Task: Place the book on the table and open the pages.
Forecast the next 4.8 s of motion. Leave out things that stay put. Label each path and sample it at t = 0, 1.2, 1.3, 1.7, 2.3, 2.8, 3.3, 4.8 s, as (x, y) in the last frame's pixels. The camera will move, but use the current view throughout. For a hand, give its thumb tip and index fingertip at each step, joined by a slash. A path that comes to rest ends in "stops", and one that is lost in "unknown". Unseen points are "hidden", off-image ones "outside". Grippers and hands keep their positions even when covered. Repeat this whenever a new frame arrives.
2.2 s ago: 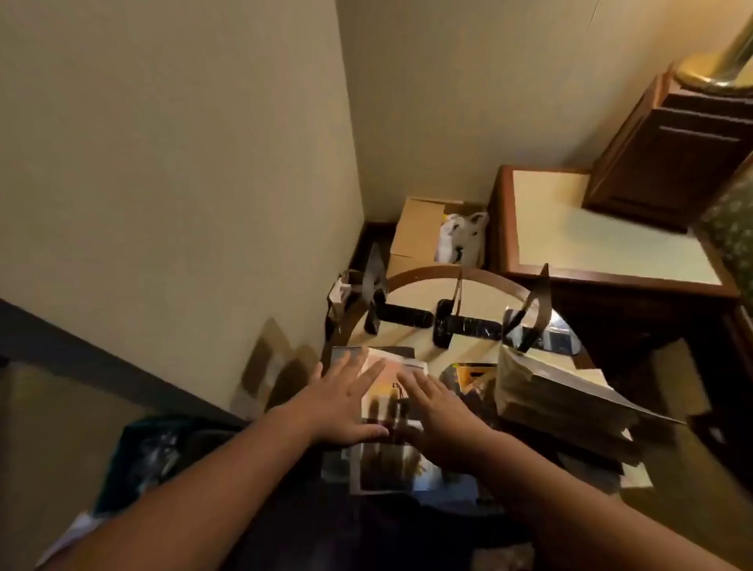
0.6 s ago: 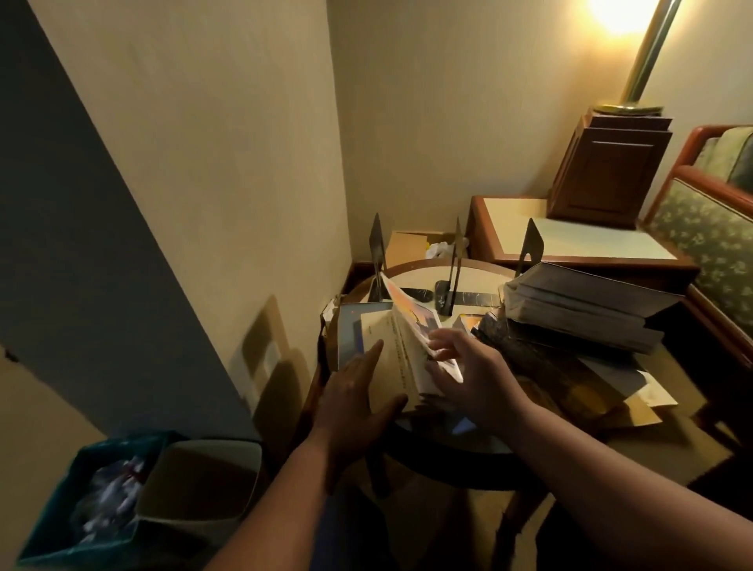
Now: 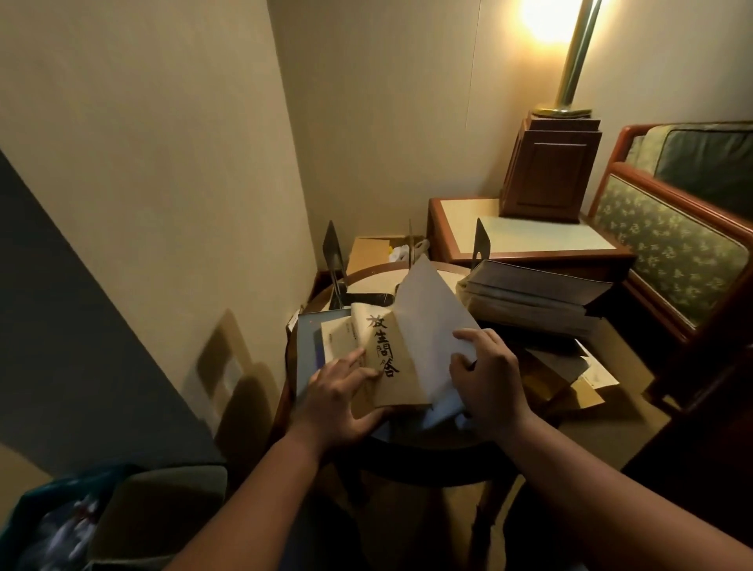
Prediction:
blue illustrated paperback book: (400, 357) (358, 351) (357, 349) (346, 353) (359, 353) stops
left hand: (389, 407)/(379, 369) (339, 412)/(320, 364) (335, 410)/(316, 365) (335, 406)/(316, 367) (350, 406)/(335, 367) (338, 416)/(324, 377) (336, 418)/(323, 376) (381, 397)/(369, 346)
right hand: (454, 355)/(455, 329) (361, 371)/(353, 355) (336, 375)/(336, 356) (321, 374)/(334, 344) (396, 359)/(391, 335) (362, 375)/(379, 369) (411, 351)/(409, 316) (369, 341)/(373, 318)

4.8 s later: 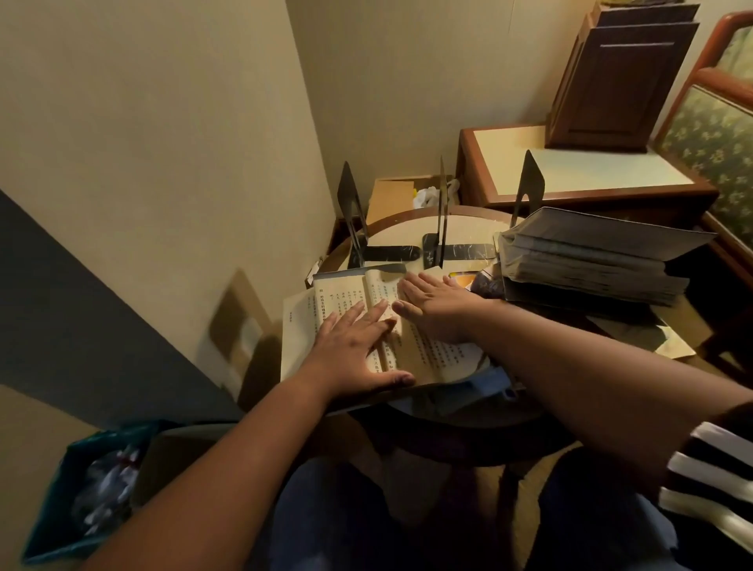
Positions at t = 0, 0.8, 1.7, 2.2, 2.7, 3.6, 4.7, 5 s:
blue illustrated paperback book: (382, 327) (382, 332) (379, 338) (380, 339) (396, 339) (377, 342) (388, 342) (386, 343)
left hand: (411, 376)/(395, 313) (412, 374)/(397, 311) (346, 327)/(320, 289) (346, 313)/(352, 283) (391, 321)/(387, 295) (367, 348)/(361, 329) (410, 354)/(400, 307) (409, 356)/(403, 310)
right hand: (395, 307)/(398, 279) (438, 386)/(430, 338) (399, 325)/(408, 290) (400, 329)/(411, 291) (394, 321)/(389, 280) (371, 355)/(387, 302) (450, 398)/(434, 344) (430, 378)/(425, 328)

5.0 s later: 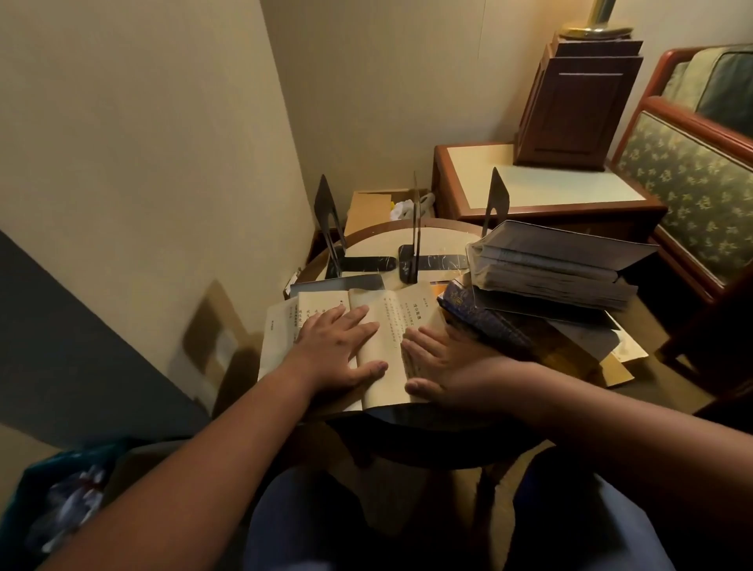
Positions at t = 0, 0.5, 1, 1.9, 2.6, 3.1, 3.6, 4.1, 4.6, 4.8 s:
left hand: (384, 362)/(379, 318) (385, 363)/(379, 318) (387, 366)/(379, 317) (324, 349)/(292, 306) (349, 324)/(354, 298) (372, 329)/(371, 307) (334, 351)/(335, 325) (330, 356)/(331, 334) (385, 368)/(373, 316) (388, 372)/(378, 323)
right hand: (403, 383)/(399, 335) (386, 350)/(392, 306) (429, 437)/(415, 371) (382, 342)/(392, 303) (386, 330)/(388, 288) (379, 318)/(368, 295) (390, 349)/(360, 323) (354, 353)/(360, 310) (425, 351)/(416, 317) (421, 358)/(411, 335)

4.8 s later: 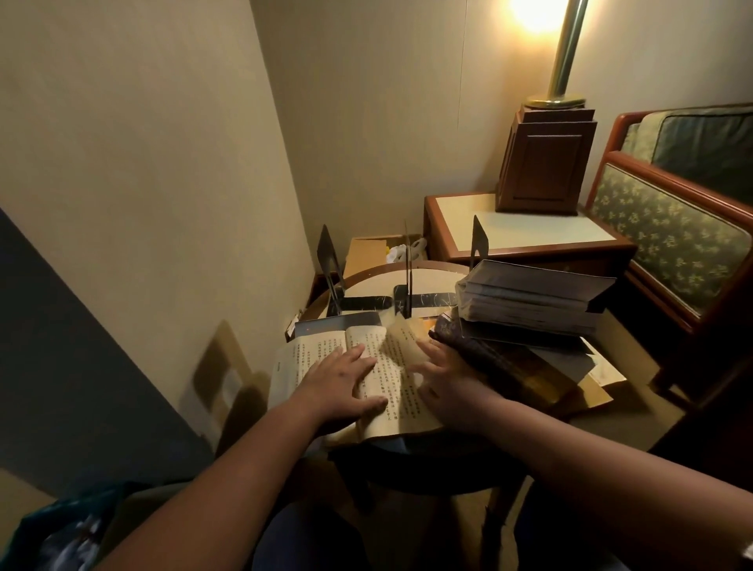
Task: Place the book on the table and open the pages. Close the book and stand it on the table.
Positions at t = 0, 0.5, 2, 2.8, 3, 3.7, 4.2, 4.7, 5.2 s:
blue illustrated paperback book: (356, 380) (353, 381) (354, 383) (350, 385) (349, 386) (350, 374) (368, 373) (375, 365) (332, 378)
left hand: (385, 399)/(376, 355) (383, 412)/(371, 346) (383, 413)/(373, 350) (356, 385)/(339, 346) (320, 384)/(295, 353) (319, 349)/(307, 296) (355, 319)/(372, 319) (359, 387)/(353, 352) (313, 391)/(302, 369)
right hand: (415, 385)/(405, 365) (414, 428)/(402, 386) (374, 369)/(382, 332) (387, 409)/(384, 364) (386, 409)/(385, 364) (382, 397)/(383, 360) (370, 336)/(374, 294) (398, 375)/(396, 330) (346, 392)/(343, 347)

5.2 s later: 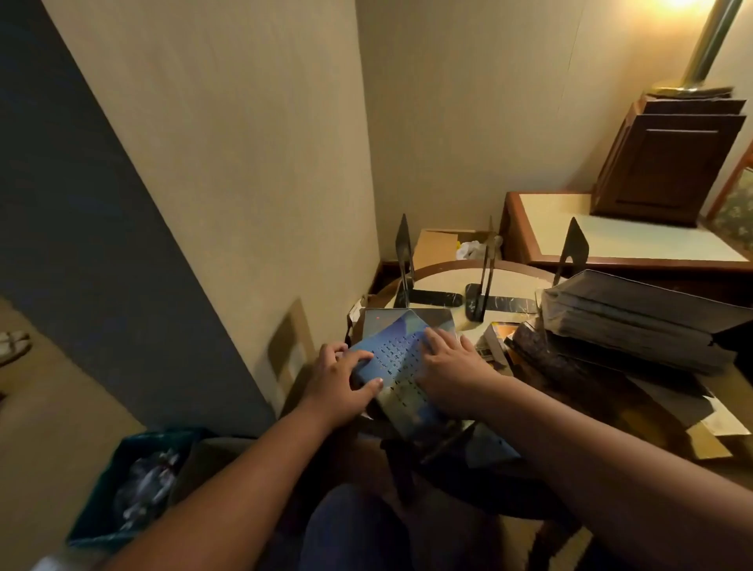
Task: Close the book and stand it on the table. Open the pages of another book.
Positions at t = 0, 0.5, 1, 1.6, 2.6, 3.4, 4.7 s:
blue illustrated paperback book: (402, 371) (395, 370) (389, 367) (379, 242) (418, 263) (427, 256) (427, 256)
thick gray-covered book: (639, 319) (639, 319) (639, 319) (639, 319) (639, 319) (639, 319) (615, 326)
left hand: (381, 381)/(371, 356) (381, 363)/(380, 332) (376, 365)/(373, 328) (364, 236)/(362, 188) (408, 251)/(406, 225) (418, 311)/(420, 278) (429, 369)/(427, 342)
right hand: (414, 388)/(414, 342) (395, 377)/(397, 330) (401, 375)/(394, 334) (412, 391)/(413, 349) (414, 386)/(415, 344) (425, 392)/(417, 353) (609, 363)/(600, 300)

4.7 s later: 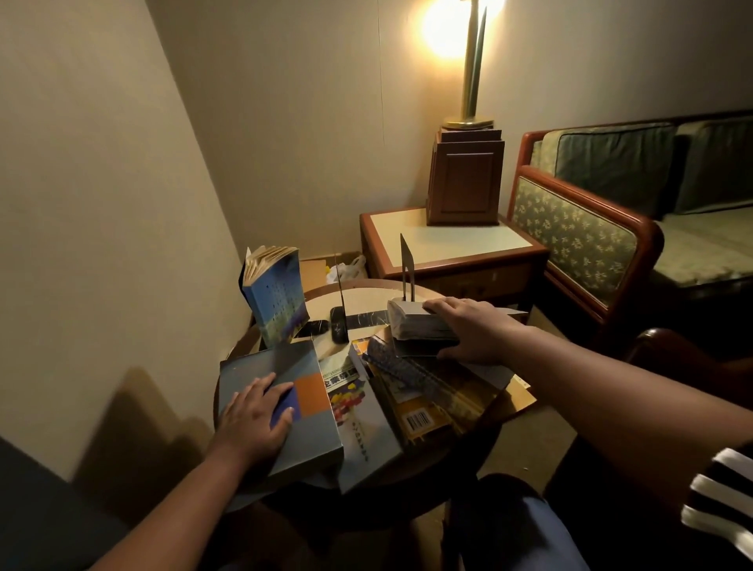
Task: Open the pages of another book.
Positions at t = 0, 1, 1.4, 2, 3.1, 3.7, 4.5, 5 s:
thick gray-covered book: (441, 321) (388, 321) (292, 365) (261, 409) (274, 404) (238, 405) stops
left hand: (289, 409)/(288, 380) (284, 386)/(280, 368) (243, 358)/(245, 344) (234, 423)/(224, 419) (219, 402)/(225, 378) (176, 446)/(169, 434) (180, 466)/(207, 406) (232, 474)/(223, 432)
right hand: (439, 354)/(424, 302) (403, 334)/(373, 305) (312, 374)/(264, 359) (311, 416)/(257, 385) (310, 419)/(300, 388) (306, 422)/(297, 383) (280, 451)/(239, 409) (280, 449)/(241, 404)

